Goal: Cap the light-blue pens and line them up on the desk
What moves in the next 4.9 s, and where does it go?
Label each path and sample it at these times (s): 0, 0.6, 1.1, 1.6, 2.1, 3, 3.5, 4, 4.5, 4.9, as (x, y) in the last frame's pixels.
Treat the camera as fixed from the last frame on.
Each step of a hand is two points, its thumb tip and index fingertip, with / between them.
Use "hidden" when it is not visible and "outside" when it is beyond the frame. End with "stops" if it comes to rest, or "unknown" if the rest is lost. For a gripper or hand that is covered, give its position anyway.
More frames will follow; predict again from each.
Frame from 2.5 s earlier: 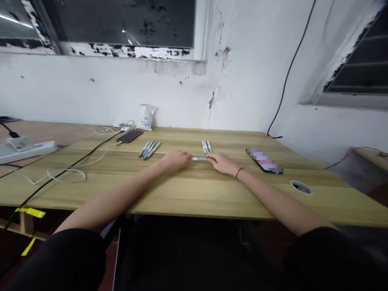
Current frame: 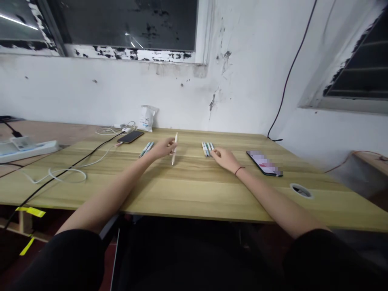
cream-white pen: (175, 150) (192, 151) (195, 156) (198, 156) (197, 158) (195, 158) (195, 160) stops
left hand: (178, 144)/(178, 144) (190, 145)/(190, 148) (188, 156)/(190, 153) (191, 155)/(190, 153) (191, 156)/(191, 157) (193, 160)/(199, 156) (196, 162)/(199, 159) (194, 163)/(201, 159) (197, 166)/(202, 160) (195, 163)/(200, 160)
right hand: (211, 152)/(213, 156) (202, 160)/(202, 164) (205, 161)/(205, 164) (210, 160)/(211, 165) (210, 158)/(209, 162) (204, 160)/(204, 158) stops

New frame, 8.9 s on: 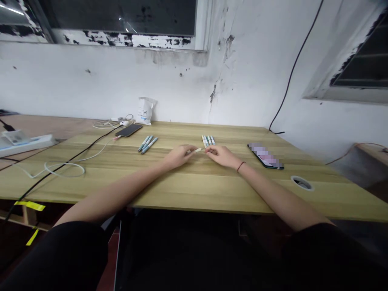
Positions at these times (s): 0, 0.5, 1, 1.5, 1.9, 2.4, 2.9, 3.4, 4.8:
cream-white pen: (192, 154) (185, 160) (185, 159) (187, 159) (187, 159) (188, 159) (186, 161) stops
left hand: (197, 153)/(199, 151) (197, 154)/(199, 150) (196, 152)/(198, 151) (196, 153)/(199, 155) (197, 152)/(197, 157) stops

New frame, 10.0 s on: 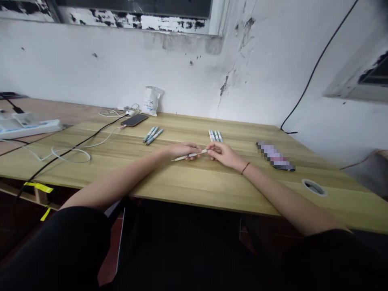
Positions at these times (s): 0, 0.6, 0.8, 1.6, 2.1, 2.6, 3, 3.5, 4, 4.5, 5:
cream-white pen: (190, 155) (191, 155) (193, 152) (200, 152) (219, 127) (230, 139) (224, 139) stops
light-blue pen with white label: (155, 137) (155, 137) (155, 137) (155, 137) (155, 137) (155, 136) (156, 136) (162, 135) (199, 136) stops
left hand: (202, 154)/(201, 157) (205, 153)/(202, 156) (204, 150)/(203, 155) (196, 157)/(192, 159) (189, 143)/(191, 131) (166, 132)/(167, 131) (160, 130)/(159, 132) (166, 132)/(162, 136) (201, 135)/(201, 116) (198, 129)/(193, 123) (194, 132)/(194, 130)
right hand: (207, 152)/(207, 150) (207, 152)/(207, 150) (209, 149)/(209, 146) (212, 152)/(210, 156) (233, 134)/(229, 137) (230, 145)/(232, 149) (226, 143)/(228, 148) (217, 143)/(221, 150) (204, 154)/(200, 149) (208, 146)/(204, 146) (211, 147)/(210, 149)

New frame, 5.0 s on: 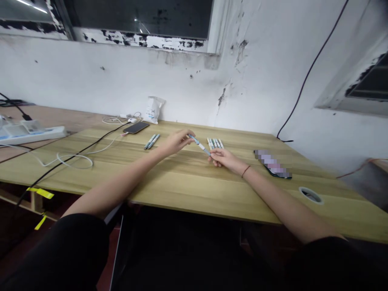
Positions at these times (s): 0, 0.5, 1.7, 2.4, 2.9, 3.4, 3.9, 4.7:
light-blue pen with white label: (201, 145) (204, 150) (200, 155) (200, 157) (198, 160) stops
left hand: (194, 140)/(194, 138) (195, 146)/(196, 147) (199, 156)/(202, 155) (203, 159)/(206, 157) (202, 157)/(205, 158) (205, 160)/(208, 156) (199, 161)/(206, 157) (202, 158)/(204, 157)

